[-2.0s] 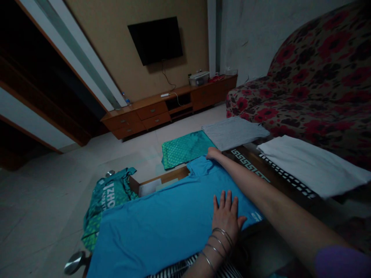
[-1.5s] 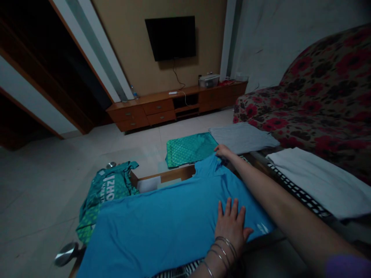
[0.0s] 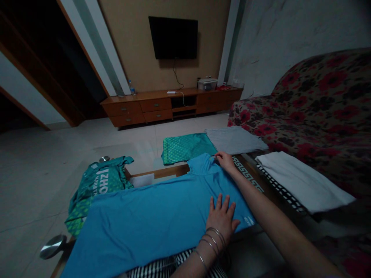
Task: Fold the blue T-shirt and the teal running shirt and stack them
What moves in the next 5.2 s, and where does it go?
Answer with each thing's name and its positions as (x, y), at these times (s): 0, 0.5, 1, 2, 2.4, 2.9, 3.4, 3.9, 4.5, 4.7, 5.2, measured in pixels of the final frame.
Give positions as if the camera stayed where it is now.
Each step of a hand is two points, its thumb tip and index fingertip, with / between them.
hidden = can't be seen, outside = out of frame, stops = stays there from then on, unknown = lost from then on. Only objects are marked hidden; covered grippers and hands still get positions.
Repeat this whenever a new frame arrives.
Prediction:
blue T-shirt: (165, 218) (174, 206) (194, 198) (193, 204) (177, 206) (180, 213) (193, 215) (183, 219) (172, 220) (170, 221) (166, 219)
left hand: (242, 221)/(236, 203) (213, 166)/(219, 165) (207, 156)/(210, 154) (211, 156)/(212, 149) (228, 191)/(223, 176) (230, 219)/(219, 197) (89, 266)/(77, 260) outside (139, 211)/(132, 201) (137, 212)/(128, 201) (156, 205)/(152, 193)
right hand: (217, 156)/(214, 156) (222, 168)/(226, 168) (228, 166)/(228, 167) (234, 164)/(232, 168) (249, 192)/(249, 184) (253, 196)/(255, 190) (237, 208)/(233, 196) (237, 206)/(234, 195) (191, 175)/(188, 173) (190, 174)/(190, 173) (197, 159)/(194, 156)

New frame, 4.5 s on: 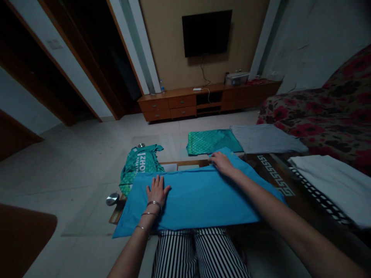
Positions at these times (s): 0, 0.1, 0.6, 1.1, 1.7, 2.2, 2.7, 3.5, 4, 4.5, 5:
blue T-shirt: (194, 198) (192, 199) (189, 197) (188, 198) (188, 196) (184, 197) (188, 196) (192, 197) (194, 195) (194, 194) (206, 198)
left hand: (168, 186)/(163, 178) (166, 186)/(160, 178) (181, 184)/(178, 174) (225, 178)/(222, 169) (225, 177)/(222, 168) (215, 173)/(218, 168) (214, 164)/(226, 159) (203, 166)/(207, 167) (213, 160)/(211, 158) (231, 176)/(227, 166) (208, 188)/(203, 173)
right hand: (213, 164)/(210, 163) (212, 164)/(212, 163) (220, 151)/(217, 148) (225, 151)/(225, 146) (229, 145)/(231, 142) (248, 186)/(243, 184) (253, 171)/(246, 166) (255, 169)/(249, 168) (255, 168)/(250, 166) (239, 177)/(237, 168) (245, 185)/(244, 176)

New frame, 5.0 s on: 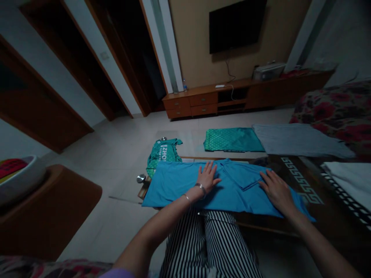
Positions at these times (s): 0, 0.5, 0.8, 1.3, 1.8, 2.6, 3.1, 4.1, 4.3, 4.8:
blue T-shirt: (217, 188) (214, 187) (211, 186) (217, 190) (220, 196) (207, 196) (204, 195) (210, 195) (212, 194) (190, 196)
left hand: (220, 178)/(217, 165) (176, 190)/(174, 179) (153, 188)/(146, 188) (154, 199)/(149, 203) (152, 211)/(154, 210) (152, 214)/(152, 210) (148, 221)/(147, 214) (146, 218)/(148, 213) (144, 217)/(147, 214) (142, 216)/(143, 212)
right hand: (260, 182)/(261, 174) (269, 187)/(267, 178) (287, 184)/(298, 187) (292, 185)/(300, 186) unknown

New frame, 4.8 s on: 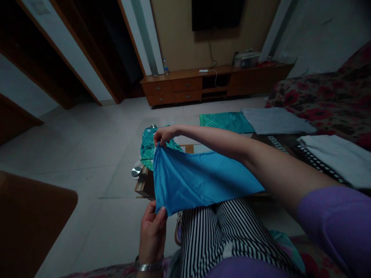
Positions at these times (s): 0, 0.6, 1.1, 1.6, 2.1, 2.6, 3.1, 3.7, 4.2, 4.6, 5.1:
blue T-shirt: (209, 178) (274, 158) (263, 159) (254, 162) (258, 164) (248, 168) (253, 166) (264, 164) (266, 163) (252, 163) (251, 163)
left hand: (165, 207)/(162, 203) (293, 173)/(276, 170) (322, 173)/(312, 169) (313, 177)/(314, 174) (258, 158)/(255, 147) (223, 147)/(220, 146) (234, 156)/(230, 155) (240, 188)/(243, 191) (240, 184)/(242, 179) (240, 183)/(240, 173) (242, 185)/(240, 173)
right hand: (164, 146)/(158, 147) (239, 118)/(236, 116) (278, 125)/(272, 126) (276, 134)/(268, 135) (258, 144)/(253, 139) (250, 141)/(249, 141) (254, 137)/(253, 139) (215, 144)/(216, 143) (230, 140)/(226, 137) (271, 138)/(272, 141) (267, 137)/(269, 138)

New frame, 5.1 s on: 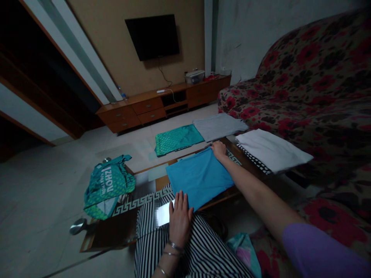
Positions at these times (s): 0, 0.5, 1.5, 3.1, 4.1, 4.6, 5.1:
blue T-shirt: (200, 178) (204, 176) (202, 180) (200, 180) (190, 180) (186, 171) (166, 118)
left hand: (190, 207)/(187, 195) (191, 199)/(189, 188) (184, 169)/(177, 163) (185, 192)/(182, 186) (170, 194)/(171, 189) (161, 183)/(165, 173) (152, 130)/(156, 126)
right hand: (212, 147)/(214, 147) (223, 151)/(224, 155) (204, 156)/(203, 150) (226, 168)/(226, 168) (215, 168)/(213, 166) (214, 157)/(211, 156) unknown

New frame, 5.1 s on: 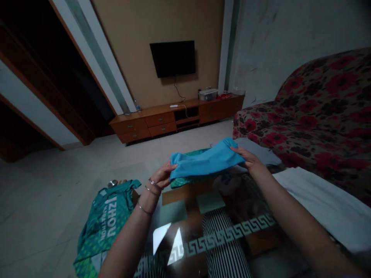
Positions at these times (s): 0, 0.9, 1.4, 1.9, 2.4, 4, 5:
blue T-shirt: (206, 161) (195, 163) (196, 165) (197, 167) (196, 168) (191, 177) (191, 177)
teal running shirt with white lettering: (107, 224) (107, 224) (107, 224) (107, 224) (107, 224) (130, 214) (197, 206)
left hand: (179, 168)/(183, 160) (178, 174)/(172, 165) (173, 183)/(171, 173) (179, 160)/(176, 155) unknown

